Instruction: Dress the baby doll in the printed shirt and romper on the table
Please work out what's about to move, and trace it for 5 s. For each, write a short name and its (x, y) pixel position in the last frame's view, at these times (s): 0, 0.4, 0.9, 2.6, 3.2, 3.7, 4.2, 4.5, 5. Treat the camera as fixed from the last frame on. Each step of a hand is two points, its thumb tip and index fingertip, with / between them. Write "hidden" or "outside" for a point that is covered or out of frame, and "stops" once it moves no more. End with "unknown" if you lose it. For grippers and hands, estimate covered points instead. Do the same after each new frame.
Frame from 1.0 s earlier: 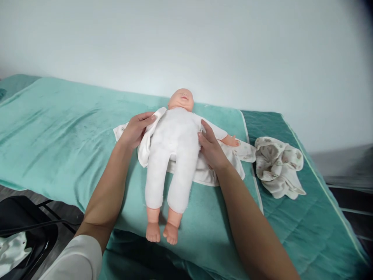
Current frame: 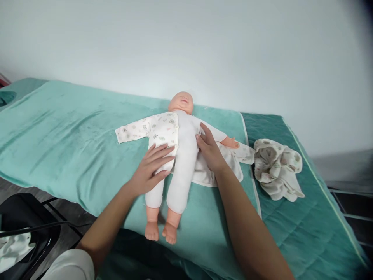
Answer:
baby doll: (177, 145) (177, 145) (177, 145) (170, 136) (166, 135) (166, 135) (167, 137) (170, 143) (172, 149)
printed long-sleeved baby shirt: (163, 135) (163, 142) (161, 142) (197, 158) (204, 152) (207, 154) (211, 156) (205, 153) (182, 143)
left hand: (168, 172)/(176, 157) (149, 171)/(149, 159) (145, 170)/(144, 162) (213, 131)/(219, 127) (206, 132)/(208, 130) (201, 137)/(202, 135) (206, 136)/(205, 133) (203, 126)/(202, 126) (199, 140)/(201, 128)
right hand: (195, 135)/(200, 123) (196, 136)/(199, 125) (195, 155)/(195, 160) (221, 143)/(227, 148) (272, 131)/(267, 138) unknown

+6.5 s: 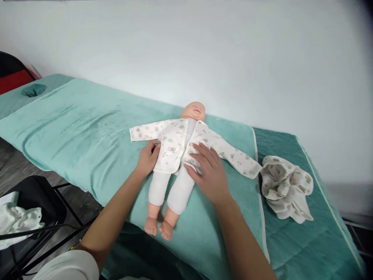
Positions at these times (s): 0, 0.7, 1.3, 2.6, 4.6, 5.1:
baby doll: (182, 153) (182, 153) (182, 153) (182, 153) (193, 144) (193, 143)
printed long-sleeved baby shirt: (184, 145) (182, 148) (182, 147) (185, 147) (195, 137) (196, 139)
left hand: (159, 144)/(161, 145) (161, 137)/(161, 143) (164, 130)/(166, 133) (159, 147)/(163, 145) (180, 128)/(184, 130) (148, 116)/(151, 114)
right hand: (188, 166)/(187, 156) (198, 152)/(196, 144) (193, 129)/(196, 127) (209, 172)/(211, 161) unknown

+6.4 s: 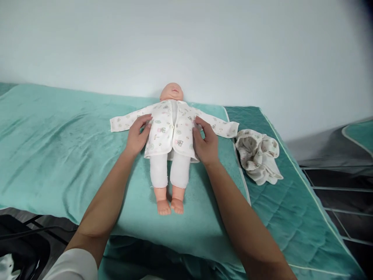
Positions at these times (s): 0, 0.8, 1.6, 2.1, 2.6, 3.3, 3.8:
printed long-sleeved baby shirt: (173, 129) (173, 129) (168, 135) (170, 139) stops
printed baby romper: (258, 156) (256, 170) (254, 176) (258, 183) (271, 209) hidden hidden
left hand: (151, 125)/(153, 118) (159, 168)/(163, 157) (126, 146)/(122, 141) (139, 160)/(146, 155) (154, 164)/(158, 154) unknown
right hand: (197, 128)/(196, 120) (243, 172)/(247, 174) (210, 145)/(211, 149) (205, 172)/(210, 165) (233, 224)/(226, 216) unknown

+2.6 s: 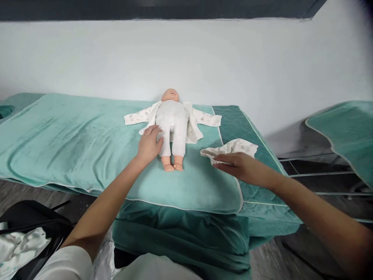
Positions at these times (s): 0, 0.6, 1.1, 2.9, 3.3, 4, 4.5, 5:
printed baby romper: (233, 151) (174, 144) (173, 144) (173, 140) (163, 137) (171, 154) (176, 168) (176, 169)
left hand: (162, 138)/(164, 132) (170, 109)/(166, 114) (180, 123)/(178, 121) (171, 132)/(175, 127) (173, 122)/(169, 121) (182, 140)/(185, 149) (182, 161)/(182, 160) (184, 161)/(181, 161)
right hand: (213, 164)/(211, 165) (182, 98)/(193, 110) (178, 94)/(176, 107) unknown

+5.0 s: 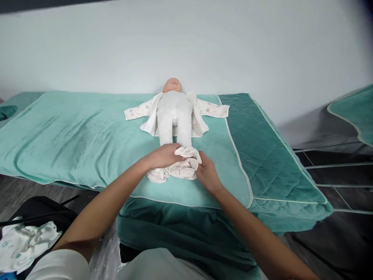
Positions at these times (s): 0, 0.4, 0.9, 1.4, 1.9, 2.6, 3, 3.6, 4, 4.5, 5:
printed baby romper: (180, 165) (180, 161) (183, 166) (185, 165) (181, 151) (179, 144) (176, 141) (174, 139) (177, 139) (171, 139) (175, 137)
left hand: (188, 157)/(185, 157) (188, 158)/(189, 147) (190, 158)/(190, 152) (191, 156)/(187, 149) (189, 139)/(187, 133) (184, 130)/(181, 126) (177, 125)/(172, 126) (173, 123)/(172, 122) (180, 132)/(177, 127) (173, 124)/(172, 123) (173, 125)/(172, 127)
right hand: (189, 160)/(192, 161) (194, 153)/(196, 153) (198, 160)/(194, 156) (198, 159)/(199, 159) (199, 145)/(196, 146) (196, 132)/(196, 129) (176, 131)/(178, 133) (175, 127)/(174, 122) (177, 121)/(175, 120) (172, 134)/(173, 134) (175, 124)/(172, 121)

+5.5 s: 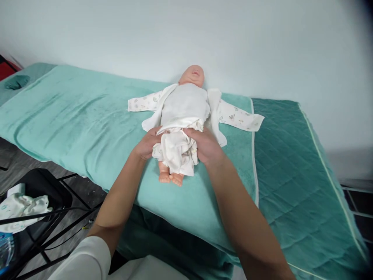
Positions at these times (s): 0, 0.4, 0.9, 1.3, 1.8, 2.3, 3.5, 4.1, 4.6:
printed baby romper: (178, 148) (177, 146) (175, 158) (170, 174) (163, 176) (163, 167) (161, 159) stops
left hand: (170, 134)/(174, 136) (170, 139)/(172, 133) (169, 159)/(171, 152) (171, 183)/(171, 170) (154, 185)/(152, 182) (153, 175)/(155, 166) (149, 146)/(145, 140) (159, 183)/(150, 173) (153, 166)/(146, 165)
right hand: (180, 129)/(177, 126) (179, 128)/(173, 127) (172, 151)/(168, 143) (173, 158)/(171, 156) (168, 161)/(169, 160) (163, 156)/(168, 159) (165, 158)/(164, 154) (165, 154)/(160, 148) (168, 159)/(161, 150)

